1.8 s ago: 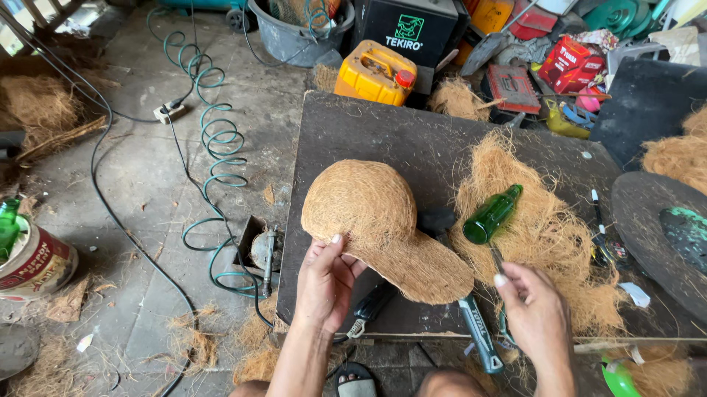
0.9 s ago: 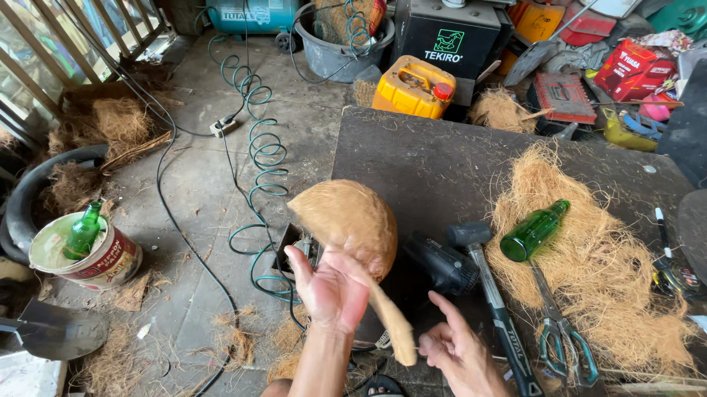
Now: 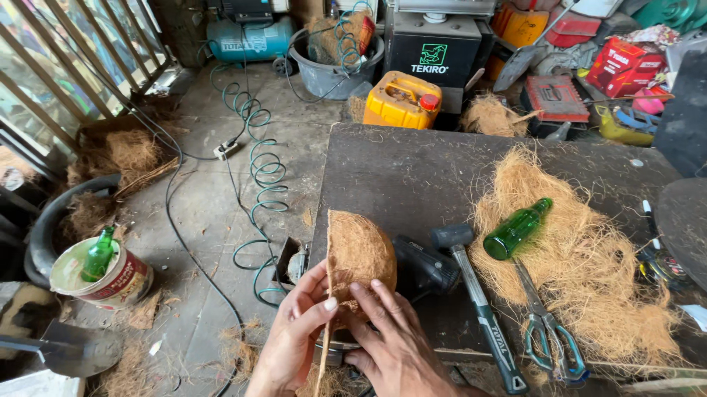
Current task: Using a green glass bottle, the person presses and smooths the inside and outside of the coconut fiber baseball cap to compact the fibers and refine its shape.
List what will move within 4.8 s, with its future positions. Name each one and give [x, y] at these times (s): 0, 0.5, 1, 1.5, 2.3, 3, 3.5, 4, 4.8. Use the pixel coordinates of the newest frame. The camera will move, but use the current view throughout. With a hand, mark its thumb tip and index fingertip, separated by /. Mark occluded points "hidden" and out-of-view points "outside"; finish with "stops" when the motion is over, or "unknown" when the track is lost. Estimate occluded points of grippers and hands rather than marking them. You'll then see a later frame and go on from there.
coconut fiber baseball cap: [356, 265] [330, 304] [316, 317] [302, 313] [311, 302] [306, 313] [282, 350] [274, 345] [266, 324]
green glass bottle: [515, 230] [515, 230] [513, 235] [512, 240] [385, 309] [379, 356] [355, 313] [347, 384] [353, 375]
left hand: [336, 303]/[341, 259] [273, 315]/[286, 305] [258, 344]/[277, 306] [190, 363]/[248, 324] [232, 317]/[302, 285] [244, 307]/[304, 303] [222, 320]/[298, 303] [208, 324]/[259, 314] [223, 303]/[253, 293]
right hand: [348, 355]/[342, 308] [517, 250]/[528, 217] [528, 244]/[511, 204] [537, 251]/[510, 219] [391, 339]/[368, 290] [402, 390]/[380, 321] [371, 347]/[372, 285] [377, 394]/[335, 358] [387, 389]/[352, 335]

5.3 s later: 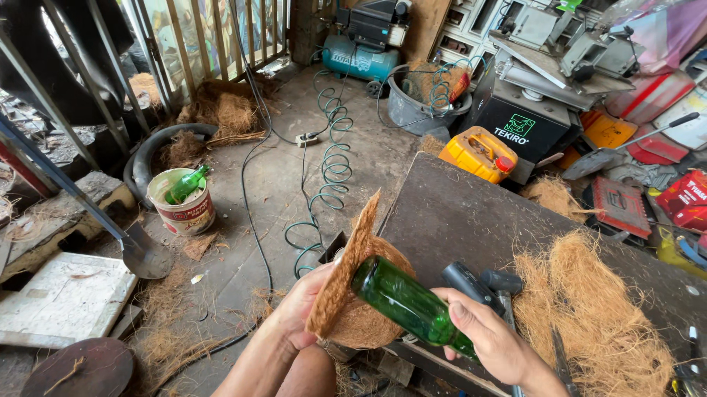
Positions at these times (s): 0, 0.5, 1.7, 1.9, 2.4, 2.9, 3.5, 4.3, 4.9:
coconut fiber baseball cap: [359, 281] [359, 277] [394, 260] [393, 274] [383, 312] [385, 315] [393, 312] [421, 285] [400, 271]
green glass bottle: [414, 307] [409, 330] [436, 323] [498, 281] [457, 304] [448, 307] [465, 312] [494, 274] [472, 280]
left hand: [349, 267]/[363, 272] [338, 239]/[373, 249] [371, 259]/[389, 250] [358, 256]/[377, 235] [333, 292]/[330, 272] [365, 289]/[349, 258] [399, 318]/[369, 255] [404, 336]/[358, 256] [400, 310]/[344, 245]
right hand: [448, 303]/[416, 304] [428, 364]/[426, 303] [457, 363]/[453, 312] [509, 337]/[487, 326] [453, 341]/[446, 316] [448, 341]/[440, 317] [462, 344]/[450, 326] [479, 320]/[480, 288] [465, 330]/[502, 294]

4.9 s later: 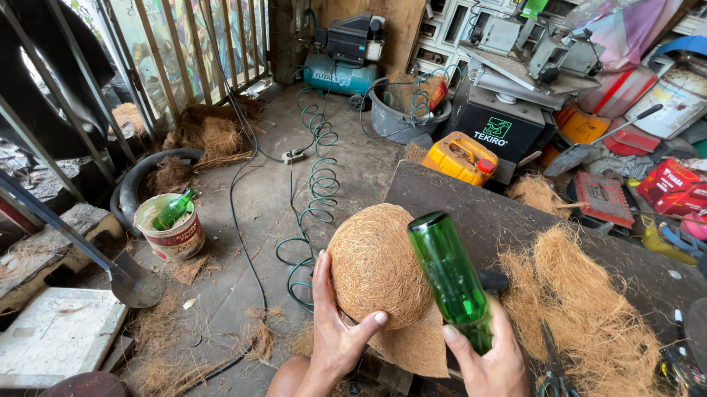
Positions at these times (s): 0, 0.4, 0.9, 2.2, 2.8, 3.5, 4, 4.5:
coconut fiber baseball cap: [381, 278] [383, 261] [390, 273] [382, 283] [379, 287] [396, 272] [390, 258] [370, 260]
green glass bottle: [453, 281] [404, 319] [519, 261] [485, 321] [504, 299] [494, 253] [493, 245] [496, 241]
left hand: [383, 316]/[325, 257] [383, 318]/[325, 260] [392, 345]/[331, 294] [385, 389]/[420, 347] [316, 310]/[347, 275] [343, 270]/[364, 242] [394, 289]/[389, 234] [389, 279]/[374, 233]
right hand: [449, 331]/[483, 292] [428, 355]/[450, 333] [494, 318]/[485, 286] [471, 375]/[483, 332] [503, 342]/[501, 340] [506, 244]/[522, 246] [508, 211]/[527, 194] [417, 325]/[419, 307]

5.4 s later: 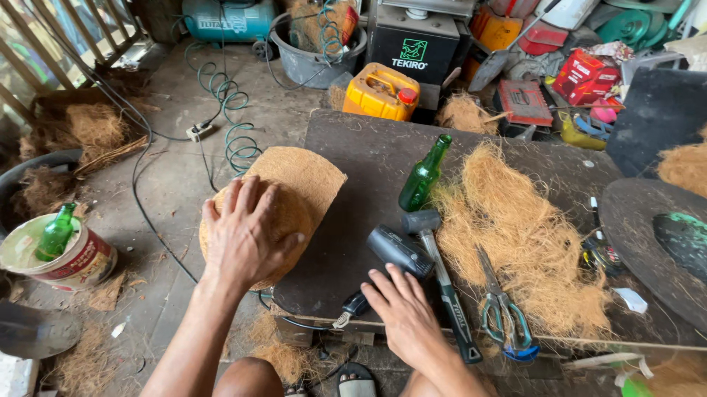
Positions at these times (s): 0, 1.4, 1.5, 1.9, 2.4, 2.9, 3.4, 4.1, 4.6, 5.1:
coconut fiber baseball cap: [276, 212] [124, 341] [175, 305] [309, 249] [339, 254] [342, 255] [337, 245] [325, 235] [338, 244] [331, 242]
green glass bottle: [423, 176] [423, 176] [423, 176] [423, 176] [423, 176] [419, 188] [455, 197] [460, 238] [500, 228] [389, 315]
black hair dryer: [398, 256] hidden hidden hidden [234, 310] stops
rubber mallet: [441, 276] [441, 276] [441, 276] [441, 276] [441, 276] [441, 276] [441, 276] [449, 261] [470, 213] [505, 259]
left hand: [301, 239]/[277, 187] [103, 389]/[46, 351] [153, 359]/[104, 309] [296, 300]/[307, 236] [334, 279]/[341, 215] [335, 276]/[333, 210] [408, 323]/[403, 295] [393, 340]/[380, 294] [386, 371]/[382, 317] [408, 366]/[409, 321]
right hand: [404, 315]/[364, 284] [221, 294]/[221, 291] [236, 303]/[234, 303] unknown

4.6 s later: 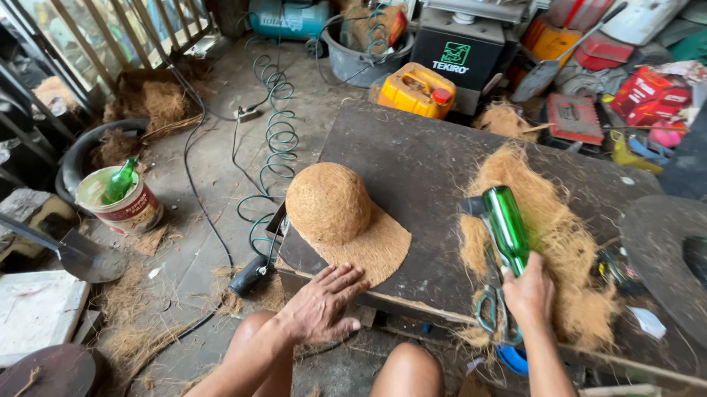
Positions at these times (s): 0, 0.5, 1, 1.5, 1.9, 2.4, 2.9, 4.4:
green glass bottle: [507, 228] [382, 295] [384, 298] [400, 290] [416, 268] [437, 261] [418, 281] [404, 283]
rubber mallet: [477, 210] [507, 259] stops
left hand: [362, 328]/[369, 284] [379, 321]/[389, 286] [397, 268]/[395, 256] [425, 249]/[419, 252] [446, 215]/[441, 216] [432, 202]/[429, 202] [354, 288]/[374, 261] [418, 248]/[405, 251]
right hand: [506, 273]/[526, 262] [405, 325]/[416, 304] [415, 313]/[414, 308] [445, 304]/[446, 309] [454, 269]/[463, 276] [422, 267]/[441, 260] [422, 295]/[437, 269] [445, 294]/[442, 298]

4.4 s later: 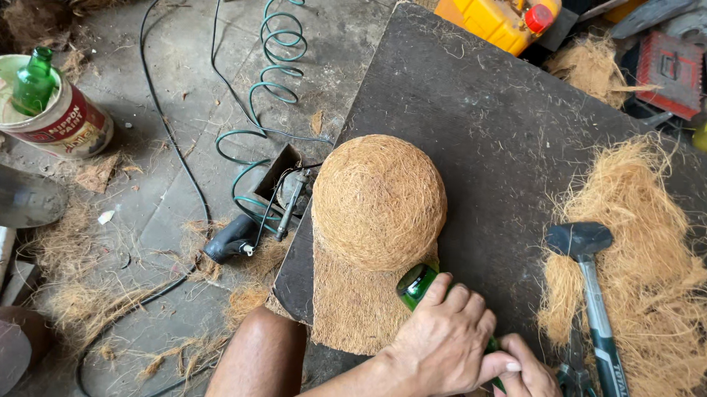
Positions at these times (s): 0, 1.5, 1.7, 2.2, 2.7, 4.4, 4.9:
coconut fiber baseball cap: [376, 232] [376, 232] [376, 232] [376, 232] [376, 232] [400, 231] [409, 195]
green glass bottle: [436, 305] [444, 326] [422, 360] [459, 297] [423, 362] [489, 358] [538, 382]
left hand: [522, 367]/[477, 326] outside/[515, 322] outside/[470, 389] [568, 376]/[529, 291] outside [489, 228]/[449, 139] [489, 158]/[418, 96]
right hand: [500, 356]/[491, 352] [470, 382]/[491, 332] outside/[449, 377] [506, 368]/[493, 349] outside/[429, 394] outside/[498, 381] outside

